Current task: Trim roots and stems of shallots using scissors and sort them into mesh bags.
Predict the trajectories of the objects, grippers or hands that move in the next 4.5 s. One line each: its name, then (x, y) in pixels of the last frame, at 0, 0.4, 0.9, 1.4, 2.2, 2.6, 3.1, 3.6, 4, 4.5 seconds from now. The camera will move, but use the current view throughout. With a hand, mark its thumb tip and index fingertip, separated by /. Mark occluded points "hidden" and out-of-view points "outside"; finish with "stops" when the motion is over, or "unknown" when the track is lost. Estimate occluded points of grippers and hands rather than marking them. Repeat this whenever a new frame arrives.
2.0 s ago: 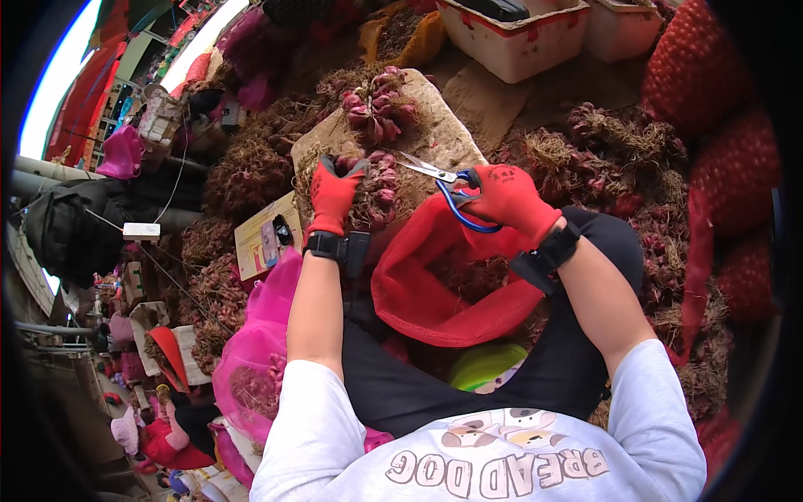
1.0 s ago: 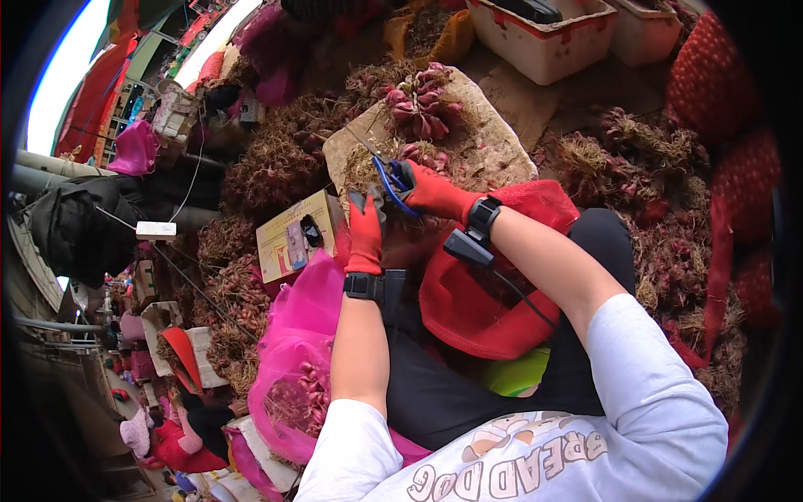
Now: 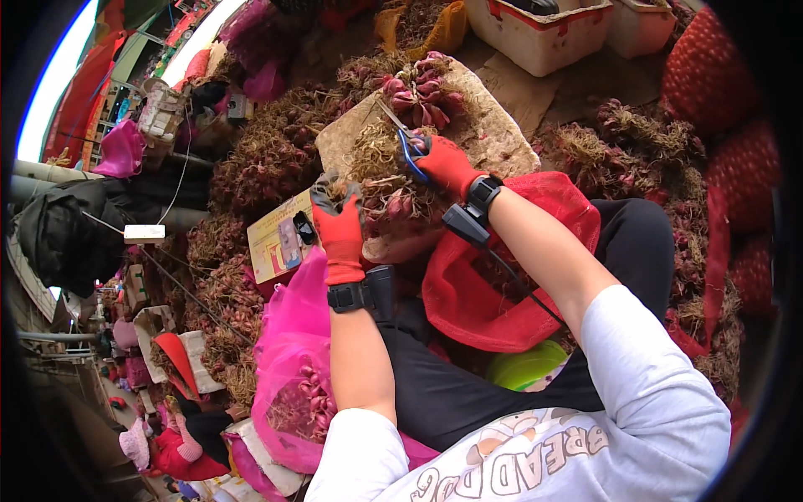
blue-handled scissors: (405, 137) (465, 212) (434, 219) (537, 227) (531, 279) (581, 216) (570, 254) (547, 278) (544, 279) (547, 265)
small shallot cluster: hidden (349, 210) (366, 210) (507, 280) (470, 262) (466, 260) (485, 257) (481, 254) (482, 256) (499, 265)
open red mesh bag: (506, 266) (506, 266) (506, 266) (506, 266) (506, 266) (530, 258) stops
left hand: (355, 190)/(333, 172) (350, 215)/(345, 197) (372, 216)/(366, 190) (503, 281)/(509, 263) (457, 259)/(462, 252) (460, 255)/(461, 252) (469, 251)/(474, 250) (473, 256)/(472, 245) (476, 260)/(474, 246) (496, 271)/(496, 247)
right hand: (404, 157)/(423, 145) (468, 221)/(469, 238) (449, 234)/(443, 240) (527, 260)/(521, 253) (535, 294)/(545, 305) (587, 229)/(579, 235) (577, 275)/(572, 283) (555, 287)/(549, 303) (545, 299)/(553, 298) (547, 285)/(549, 286)

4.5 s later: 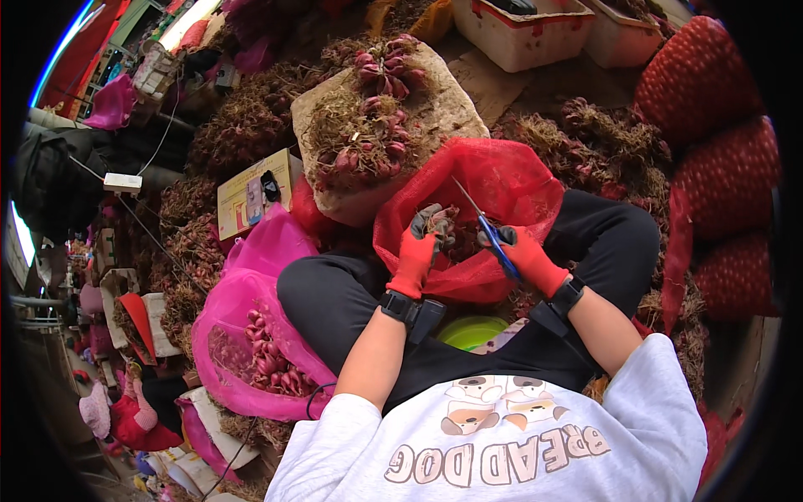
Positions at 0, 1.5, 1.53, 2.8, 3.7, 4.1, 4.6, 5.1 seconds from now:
blue-handled scissors: (486, 223) (488, 186) (487, 186) (441, 210) (487, 175) (474, 182) (468, 202) (471, 200)
small shallot cluster: (440, 223) (456, 216) (458, 215) (436, 232) (433, 213) (451, 222) stops
left hand: (438, 229)/(439, 207) (456, 230)/(452, 212) (457, 231)/(453, 213) (443, 230)/(448, 224) (408, 204)/(432, 198) (446, 217)/(456, 206) (430, 207)/(451, 221) (443, 220)/(448, 208)
right hand: (484, 241)/(488, 245) (474, 213)/(472, 210) (474, 212)/(471, 209) (449, 232)/(452, 214) (471, 201)/(464, 195) (461, 216)/(454, 203) (462, 229)/(455, 206) (468, 223)/(465, 204)

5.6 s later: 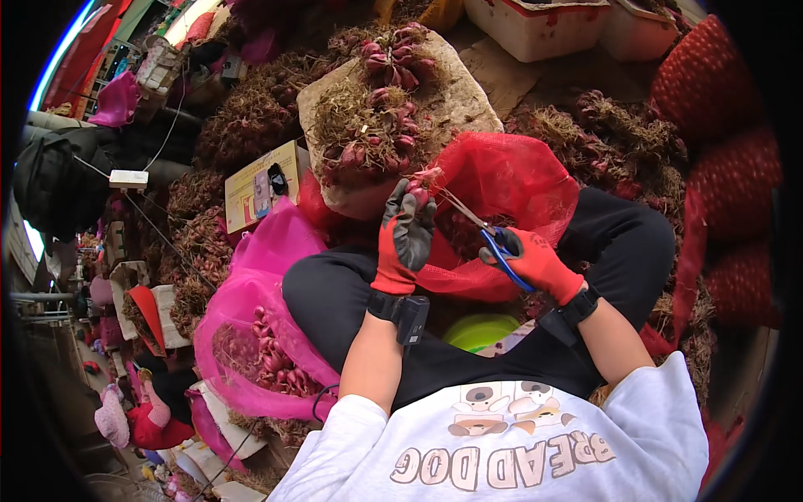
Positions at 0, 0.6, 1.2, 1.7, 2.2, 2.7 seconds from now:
small shallot cluster: (420, 191) (448, 200) (440, 205) (431, 201) (427, 204) (435, 212)
left hand: (407, 203)/(404, 184) (431, 211)/(435, 191) (433, 212)/(425, 190) (433, 208)/(421, 185) (429, 223)/(418, 186) (433, 228)/(430, 187)
right hand: (485, 258)/(488, 246) (472, 257)/(479, 244) (480, 253)/(494, 246) (484, 257)/(497, 252) (486, 251)/(493, 241) (504, 248)/(510, 236)

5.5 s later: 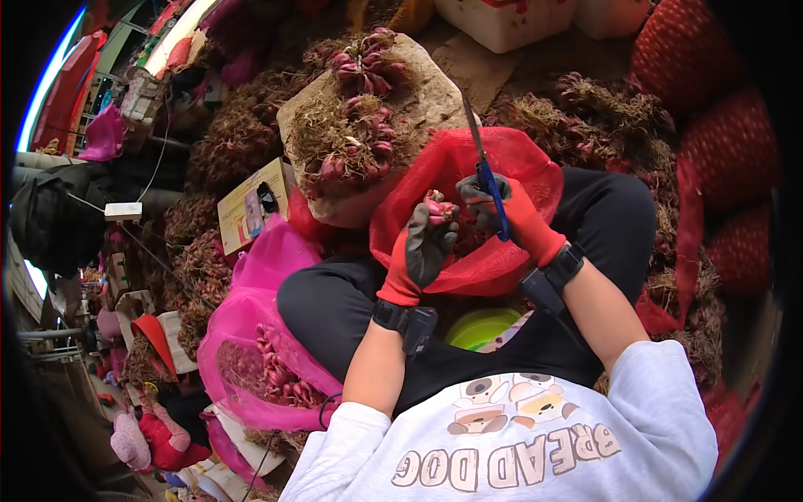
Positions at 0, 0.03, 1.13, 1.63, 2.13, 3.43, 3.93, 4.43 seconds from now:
blue-handled scissors: (486, 169) (479, 176) (475, 213) (473, 198) (487, 191) (488, 182) (488, 184) (509, 180)
small shallot cluster: (438, 210) (438, 211) (404, 199) (458, 226) (469, 230) (464, 217) (465, 221) (464, 203)
left hand: (420, 210)/(439, 203) (420, 212)/(439, 204) (392, 207)/(394, 183) (447, 220)/(455, 216) (466, 234)/(468, 225) (461, 233)/(455, 203) (469, 244)/(463, 228) (436, 214)/(439, 196)
right hand: (475, 197)/(467, 192) (470, 201)/(464, 195) (473, 229)/(477, 223) (464, 232)/(462, 216) (480, 229)/(473, 223) (478, 208)/(472, 201) (476, 217)/(474, 203) (483, 216)/(478, 197)

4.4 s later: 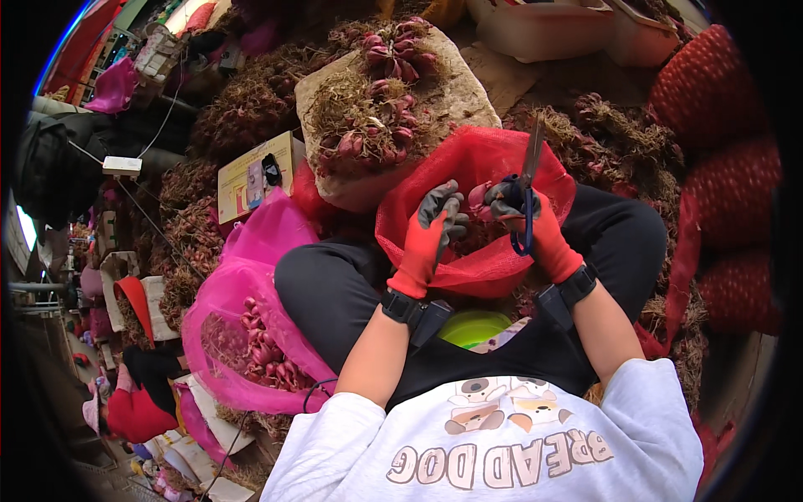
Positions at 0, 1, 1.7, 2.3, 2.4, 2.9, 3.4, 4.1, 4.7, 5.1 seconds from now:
blue-handled scissors: (528, 183) (490, 188) (484, 188) (477, 192) (473, 192) (477, 191) (515, 174) (482, 205) (491, 198) (492, 195)
small shallot cluster: (481, 200) (472, 220) (471, 222) (471, 223) (469, 222) (467, 214) (471, 219) (465, 203) (470, 219) (440, 217)
left hand: (449, 208)/(452, 190) (478, 239)/(473, 215) (470, 242)/(467, 225) (477, 243)/(471, 231) (479, 246)/(471, 232) (474, 226)/(472, 211) (462, 225)/(464, 212) (465, 222)/(469, 207) (457, 210)/(467, 211) (429, 205)/(445, 202)
right hand: (498, 215)/(494, 196) (483, 213)/(478, 209) (475, 209)/(473, 207) (473, 212)/(471, 210) (472, 210)/(472, 208) (471, 204)/(474, 194) (496, 186)/(486, 185) (475, 216)/(478, 204) (481, 215)/(483, 202) (482, 215)/(488, 209)

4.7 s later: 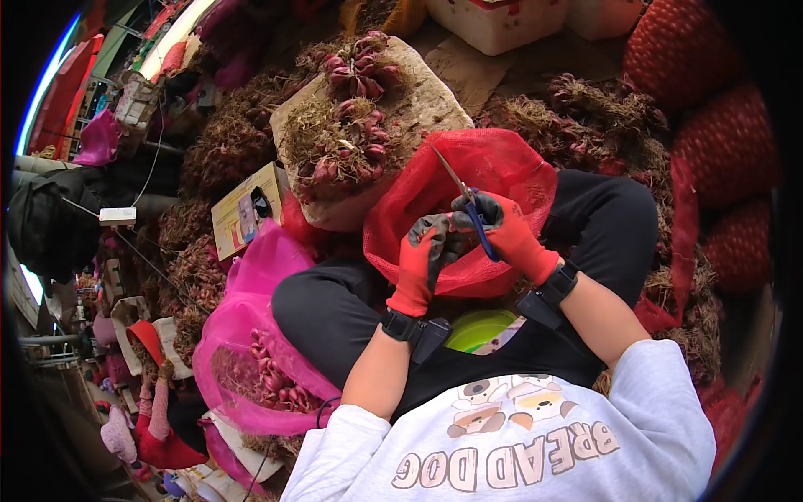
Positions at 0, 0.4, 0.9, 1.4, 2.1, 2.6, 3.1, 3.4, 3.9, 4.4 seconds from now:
blue-handled scissors: (469, 201) (472, 197) (459, 226) (462, 227) (464, 227) (462, 226) (463, 226) (465, 227) (465, 228) (459, 224)
small shallot cluster: (452, 225) (423, 226) (401, 225) (404, 222) (406, 217) (398, 228) (401, 229) (406, 227) (412, 221) (234, 371)
left hand: (438, 218)/(450, 217) (410, 216)/(426, 211) (385, 215)/(389, 201) (410, 216)/(405, 202) (398, 212)/(404, 194) (407, 226)/(404, 213) (408, 227)/(400, 212) (414, 228)/(407, 212) (410, 222)/(408, 206) (221, 369)/(221, 355)
right hand: (461, 220)/(462, 206) (463, 219)/(471, 211) (460, 249)/(474, 229) (467, 251)/(475, 231) (469, 247)/(474, 228) (470, 247)/(478, 218) (474, 249)/(482, 221) (473, 248)/(479, 224) (467, 245)/(477, 231) (465, 243)/(474, 218)

